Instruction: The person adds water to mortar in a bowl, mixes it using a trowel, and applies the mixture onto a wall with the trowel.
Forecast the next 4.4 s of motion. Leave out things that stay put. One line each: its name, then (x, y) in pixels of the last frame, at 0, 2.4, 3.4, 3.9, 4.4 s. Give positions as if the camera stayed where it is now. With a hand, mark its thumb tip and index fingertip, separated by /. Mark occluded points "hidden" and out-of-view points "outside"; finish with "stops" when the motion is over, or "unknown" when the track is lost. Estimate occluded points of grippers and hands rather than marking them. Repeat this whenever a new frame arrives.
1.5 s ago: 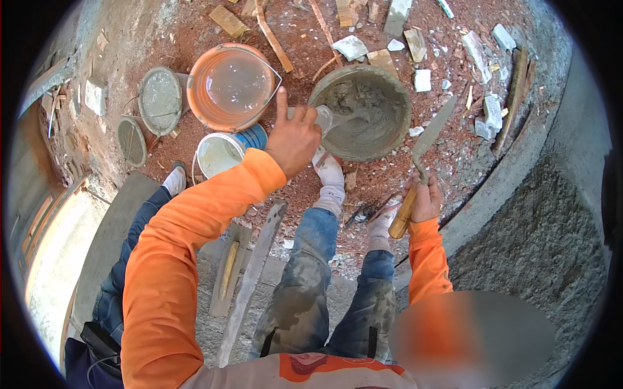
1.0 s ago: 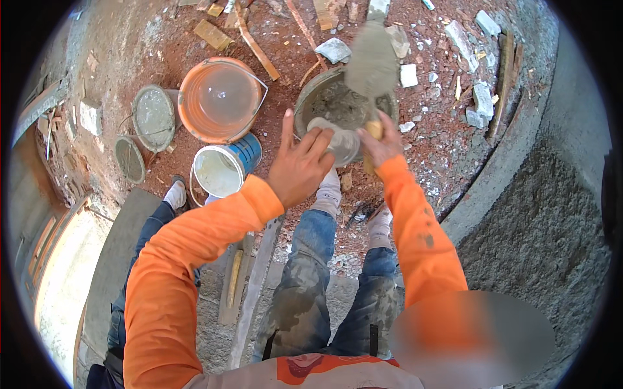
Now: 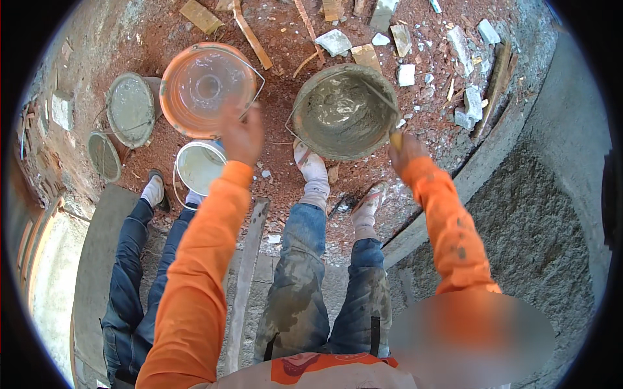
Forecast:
mortar-coated bucket: (345, 112) (345, 112) (364, 120) (365, 133) (371, 133)
wooden-handled trowel: (389, 112) (331, 130) (393, 106) (368, 164) (358, 153)
left hand: (257, 105)/(234, 94) (277, 140)/(275, 145) (345, 100)/(329, 117) (335, 109)/(323, 124) (330, 108)/(322, 126)
right hand: (395, 146)/(402, 138) (304, 209)/(305, 180) (404, 127)/(407, 122) (366, 183)/(366, 182) (361, 170)/(354, 169)

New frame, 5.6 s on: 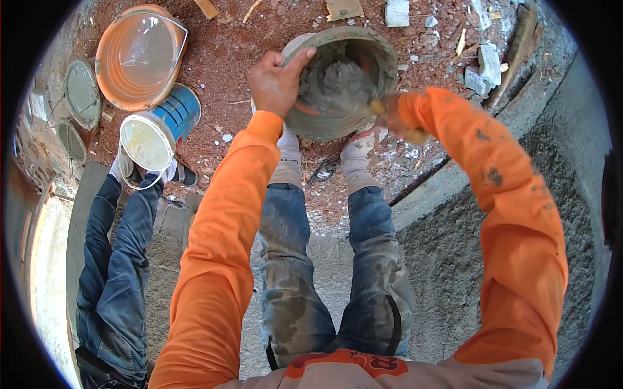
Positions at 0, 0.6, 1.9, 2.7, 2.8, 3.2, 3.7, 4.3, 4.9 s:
mortar-coated bucket: (339, 83) (355, 68) (365, 68) (349, 71) (358, 71) (376, 65) (360, 72) (364, 71) (373, 76)
wooden-handled trowel: (362, 99) (359, 110) (361, 108) (341, 104) (342, 96) (374, 94) (391, 47) (372, 54) (352, 97)
left hand: (313, 53)/(288, 75) (292, 40)/(285, 66) (323, 27)/(304, 55) (305, 40)/(292, 67) (309, 39)/(298, 67) (331, 22)/(316, 52) (299, 29)/(300, 61) (303, 29)/(299, 60) (336, 51)/(321, 66)
right hand: (377, 128)/(377, 122) (355, 139)/(351, 137) (361, 138)/(366, 109) (341, 123)/(346, 129) (347, 109)/(337, 117) (388, 103)/(396, 83) (409, 79)/(414, 64) (381, 80)/(383, 76) (356, 127)/(368, 111)

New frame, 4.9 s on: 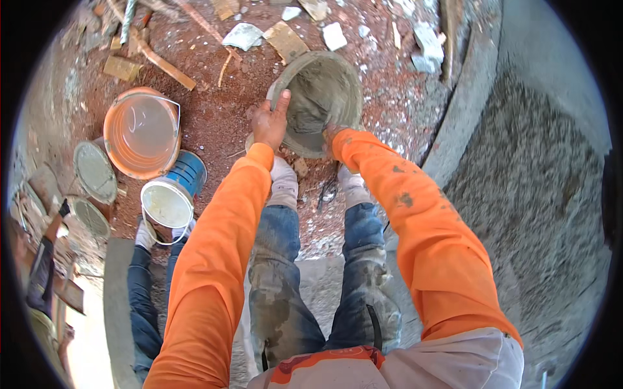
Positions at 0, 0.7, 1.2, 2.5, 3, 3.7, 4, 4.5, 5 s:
mortar-coated bucket: (314, 103) (361, 187) (441, 269) (487, 233) (533, 234) (563, 283) (556, 236) (558, 223) (589, 248)
wooden-handled trowel: (311, 124) (337, 196) (429, 271) (546, 315) (568, 291) (515, 262) (545, 244) hidden (580, 228)
left hand: (282, 95)/(278, 110) (333, 229)/(339, 208) (416, 288)/(419, 281) (468, 260)/(470, 251) (525, 266)/(523, 253) (559, 297)/(570, 284) (552, 250)/(562, 228) (556, 248)/(571, 225) (589, 257)/(601, 238)
right hand: (324, 147)/(330, 131) (335, 212)/(340, 191) (439, 277)/(442, 266) (531, 329)/(534, 312) (569, 291)/(566, 289) (509, 277)/(511, 262) (530, 269)/(532, 258) (594, 280)/(592, 273) (566, 248)/(572, 237)

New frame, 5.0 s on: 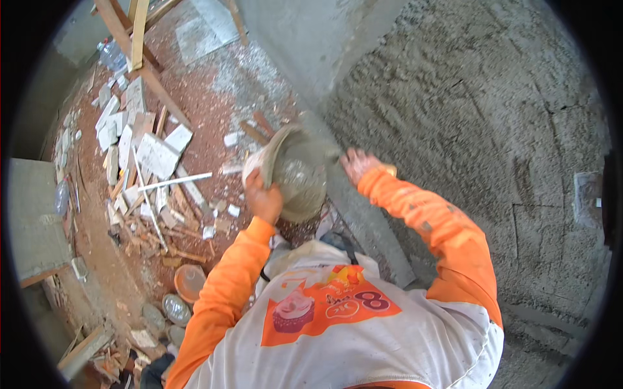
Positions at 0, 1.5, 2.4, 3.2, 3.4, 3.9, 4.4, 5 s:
mortar-coated bucket: (289, 173) (328, 214) (337, 250) (346, 254) (356, 263) (347, 266) (337, 274) (390, 283)
wooden-handled trowel: (331, 151) (405, 192) (361, 245) (384, 237) (372, 232) (359, 262) (451, 193) (387, 249)
left hand: (274, 185)/(268, 170) (308, 233)/(298, 219) (321, 268)/(316, 259) (333, 264)/(330, 252) (353, 280)/(353, 276) (328, 277)/(328, 267) (321, 295)/(316, 285) (374, 301)/(371, 290)
right hand: (346, 171)/(346, 158) (415, 216)/(412, 206) (377, 258)/(379, 246) (403, 245)/(400, 238) (379, 246)/(379, 238) (373, 274)/(377, 265) (455, 206)/(455, 210) (403, 262)/(397, 251)

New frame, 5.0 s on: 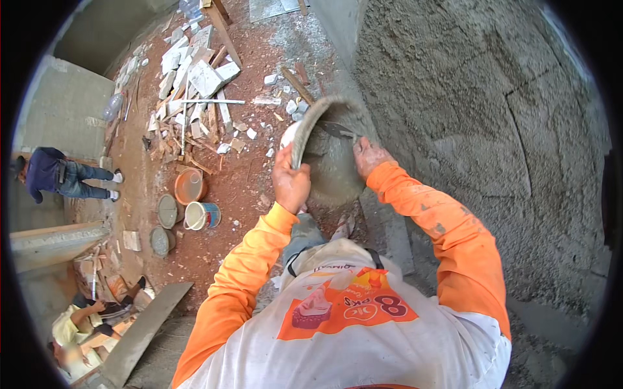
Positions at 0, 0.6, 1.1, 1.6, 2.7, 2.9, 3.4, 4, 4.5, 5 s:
mortar-coated bucket: (327, 151) (332, 165) (324, 181) (311, 182) (290, 167) (302, 166) (287, 187) (301, 157) (288, 156) (315, 168)
wooden-handled trowel: (345, 133) (345, 192) (336, 195) (494, 117) (312, 193) (314, 181) (341, 170) (341, 179) (334, 140) (377, 157)
left hand: (302, 166)/(301, 148) (316, 177)/(322, 161) (295, 197)/(293, 182) (285, 199)/(282, 186) (271, 182)/(277, 168) (271, 183)/(272, 168) (266, 205)/(262, 191) (271, 175)/(270, 160) (249, 176)/(251, 161) (281, 178)/(287, 158)
right hand: (365, 159)/(358, 144) (354, 203)/(356, 192) (351, 212)/(360, 204) (482, 140)/(483, 146) (324, 201)/(326, 196) (329, 209)/(334, 202) (366, 177)/(365, 181) (355, 199)/(355, 188) (332, 172)/(336, 160) (383, 191)/(382, 166)

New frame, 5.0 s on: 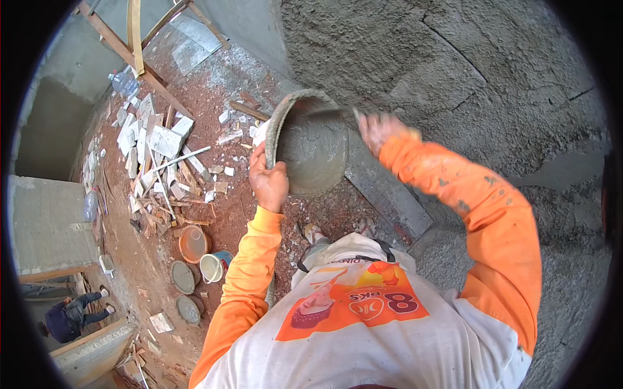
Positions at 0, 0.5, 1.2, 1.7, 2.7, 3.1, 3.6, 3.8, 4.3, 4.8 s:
mortar-coated bucket: (304, 143) (354, 139) (388, 150) (369, 181) (332, 182) (303, 186) (291, 184) (290, 180) (335, 191) (302, 203)
wooden-handled trowel: (349, 113) (357, 146) (388, 157) (381, 181) (388, 176) (319, 184) (313, 148) (319, 163) (340, 197) (345, 177)
left hand: (279, 165)/(277, 145) (329, 165)/(327, 147) (376, 169)/(374, 167) (346, 187)/(346, 187) (306, 197)/(303, 197) (269, 207)/(271, 202) (275, 201)/(271, 196) (279, 197)/(273, 190) (323, 200)/(314, 196) (269, 219)/(278, 220)
right hand: (368, 138)/(356, 118) (374, 163)/(373, 160) (398, 166)/(396, 155) (397, 190)/(400, 183) (410, 182)/(400, 177) (343, 188)/(336, 179) (333, 167)/(331, 154) (326, 179)/(328, 177) (355, 211)/(356, 204) (364, 195)/(370, 182)

